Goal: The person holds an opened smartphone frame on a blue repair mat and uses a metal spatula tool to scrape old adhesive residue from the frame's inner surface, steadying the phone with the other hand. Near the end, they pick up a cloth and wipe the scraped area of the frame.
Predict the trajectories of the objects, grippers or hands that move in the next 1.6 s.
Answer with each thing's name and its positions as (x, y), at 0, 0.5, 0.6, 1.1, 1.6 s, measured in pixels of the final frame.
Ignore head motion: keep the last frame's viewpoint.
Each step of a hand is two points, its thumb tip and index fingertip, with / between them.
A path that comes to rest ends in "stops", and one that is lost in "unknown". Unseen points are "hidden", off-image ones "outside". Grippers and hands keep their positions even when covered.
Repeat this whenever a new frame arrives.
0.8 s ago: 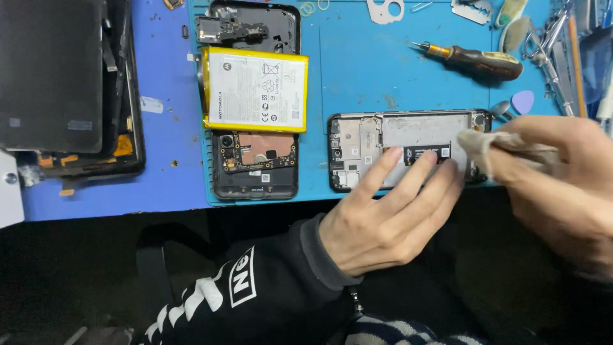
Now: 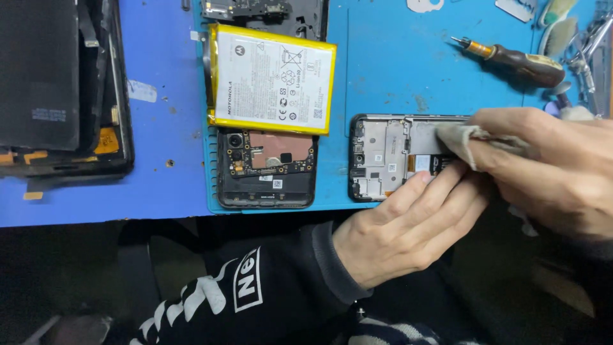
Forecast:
grey-white wiping cloth: (467, 141) (458, 139) (475, 145) (453, 127) (451, 125)
left hand: (452, 224)/(474, 189) (457, 229)/(481, 194) (459, 232)/(483, 195) (477, 224)/(499, 195) (473, 233)/(499, 197)
right hand: (501, 166)/(470, 138) (496, 157)/(463, 138) (499, 165)/(469, 143) (494, 162)/(464, 126) (495, 163)/(464, 122)

